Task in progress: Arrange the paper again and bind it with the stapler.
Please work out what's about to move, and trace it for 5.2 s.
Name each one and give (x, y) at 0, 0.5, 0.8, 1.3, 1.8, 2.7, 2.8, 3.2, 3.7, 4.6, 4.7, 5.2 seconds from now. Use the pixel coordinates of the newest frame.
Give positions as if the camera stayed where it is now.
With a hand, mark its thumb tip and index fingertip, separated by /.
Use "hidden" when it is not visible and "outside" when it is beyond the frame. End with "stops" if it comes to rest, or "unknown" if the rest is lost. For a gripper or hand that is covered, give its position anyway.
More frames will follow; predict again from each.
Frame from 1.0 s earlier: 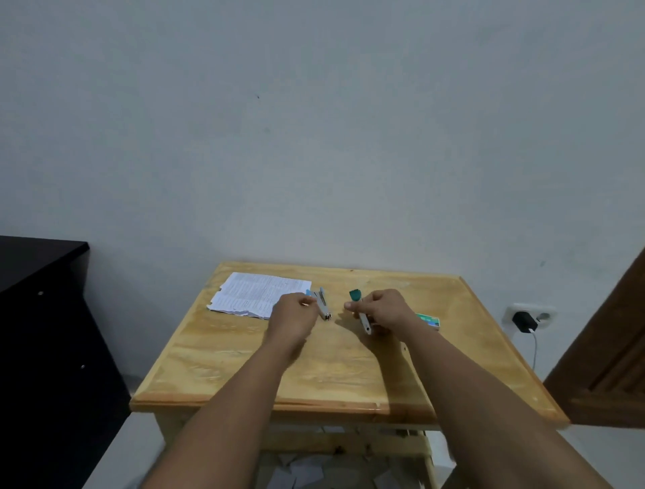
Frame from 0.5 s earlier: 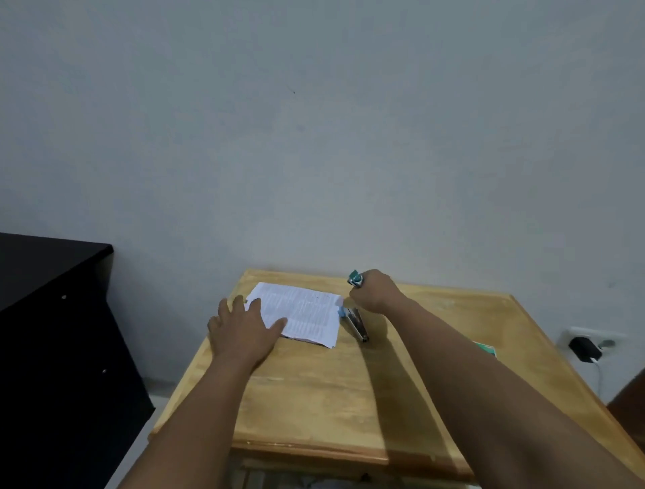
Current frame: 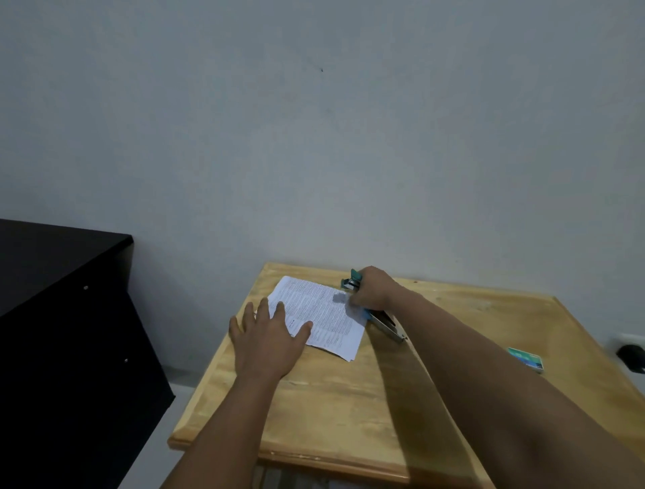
stack of printed white paper: (316, 316) (326, 296) (340, 326) (345, 321) (345, 303) (330, 310) (330, 310) (332, 311) (331, 310) (346, 315) (346, 316) (353, 317)
green and metal stapler: (354, 282) (381, 258) (402, 275) (405, 297) (407, 291) (379, 362) (378, 360) (370, 352) (365, 351) (380, 361) stops
left hand: (309, 319)/(280, 299) (315, 305)/(295, 281) (312, 278)/(334, 303) (337, 314)/(326, 297) (339, 321)/(336, 310) (316, 327)/(305, 305) (316, 327)/(304, 304) (317, 329)/(304, 304) (316, 328)/(304, 306) (330, 335)/(321, 309) stops
right hand: (355, 303)/(361, 297) (345, 274)/(369, 268) (361, 292)/(391, 289) (368, 307)/(394, 310) (370, 299)/(381, 302) (353, 329)/(356, 342) (350, 337)/(351, 339) (347, 359)/(350, 347) (365, 320)/(353, 349) (354, 336)/(356, 341) (356, 335)/(359, 341) (359, 336)/(362, 340)

